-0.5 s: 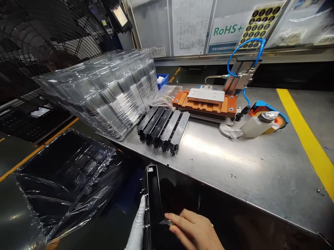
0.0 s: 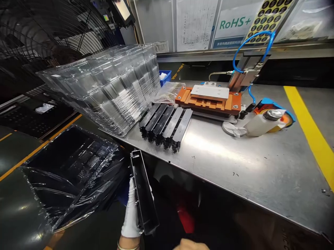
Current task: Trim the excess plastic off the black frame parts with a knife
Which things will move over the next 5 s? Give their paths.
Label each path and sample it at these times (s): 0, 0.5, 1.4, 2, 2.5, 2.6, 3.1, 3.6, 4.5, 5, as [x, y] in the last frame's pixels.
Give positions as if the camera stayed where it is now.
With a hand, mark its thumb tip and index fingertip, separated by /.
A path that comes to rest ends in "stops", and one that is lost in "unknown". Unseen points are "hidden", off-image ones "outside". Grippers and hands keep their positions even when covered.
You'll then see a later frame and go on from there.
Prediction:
black plastic frame part: [144, 192] [121, 205] [173, 216] [174, 214] [171, 209] [172, 213] [169, 209] [170, 204] [172, 207] [172, 207]
metal utility knife: hidden hidden [194, 200] [190, 199] [186, 196] [195, 183] [202, 198] [197, 211] [195, 208] [196, 214]
left hand: [135, 180]/[146, 177] [109, 215]/[134, 179] [167, 224]/[163, 195] [170, 226]/[162, 194] [170, 222]/[161, 193] [172, 224]/[161, 193] [167, 219]/[159, 192] [161, 212]/[159, 187] [165, 212]/[160, 189] [167, 211]/[160, 189]

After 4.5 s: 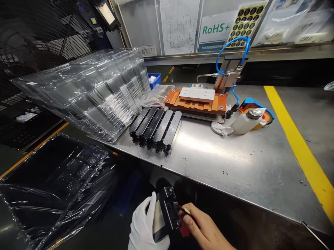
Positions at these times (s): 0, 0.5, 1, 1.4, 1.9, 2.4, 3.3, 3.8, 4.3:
black plastic frame part: [164, 213] [164, 213] [158, 207] [148, 208] [146, 210] [145, 212] [143, 213] [144, 217] [142, 214]
metal utility knife: [186, 212] [188, 218] [200, 198] [186, 224] [183, 226] [187, 206] [181, 207] [181, 212] [184, 223]
left hand: [158, 219]/[151, 196] [160, 218]/[152, 196] [153, 219]/[147, 192] [141, 215]/[156, 188] [143, 212]/[160, 187] [143, 215]/[159, 187] [139, 220]/[159, 192] [140, 231]/[163, 201] [140, 219]/[155, 191]
right hand: [184, 219]/[181, 225] [177, 234]/[187, 233] [199, 200]/[195, 202] [183, 220]/[182, 237] [179, 217]/[174, 225] [188, 208]/[181, 199] [186, 207]/[178, 197] [186, 210]/[176, 202] [178, 212]/[180, 230]

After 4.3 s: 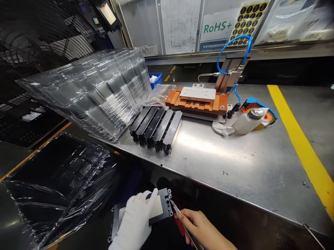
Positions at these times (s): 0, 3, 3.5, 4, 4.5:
black plastic frame part: [142, 212] hidden hidden [156, 220] [156, 218]
metal utility knife: [183, 222] hidden [182, 204] [184, 226] [181, 226]

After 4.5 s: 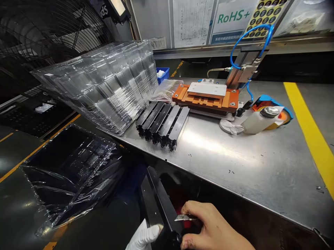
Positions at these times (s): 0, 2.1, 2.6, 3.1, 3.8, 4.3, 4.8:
black plastic frame part: [159, 208] [153, 201] [152, 199] [150, 192] [147, 183] [146, 181] [134, 186]
metal utility knife: [185, 218] [175, 191] [175, 193] [187, 184] [172, 188] [170, 183] [174, 186]
left hand: [153, 207]/[161, 203] [150, 198]/[157, 194] [157, 197]/[162, 192] unknown
right hand: [175, 247]/[189, 226] [171, 199]/[177, 197] [172, 196]/[178, 201] [177, 186]/[178, 184] [161, 196]/[173, 197] [164, 181]/[172, 189] [172, 177]/[165, 185]

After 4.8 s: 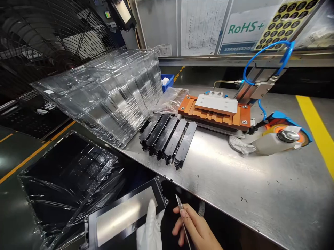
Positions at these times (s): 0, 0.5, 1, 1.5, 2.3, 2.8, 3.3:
black plastic frame part: [138, 213] [125, 218] [127, 213] [126, 206] [127, 205] [115, 219] hidden
metal utility knife: [183, 219] [177, 223] [182, 215] [172, 197] [181, 201] [177, 209] [185, 227]
right hand: [181, 210]/[172, 214] [173, 213]/[165, 223] [179, 204]/[172, 214] [175, 198]/[171, 203] [160, 203]/[165, 200] [154, 214]/[160, 209] [159, 237]/[166, 228]

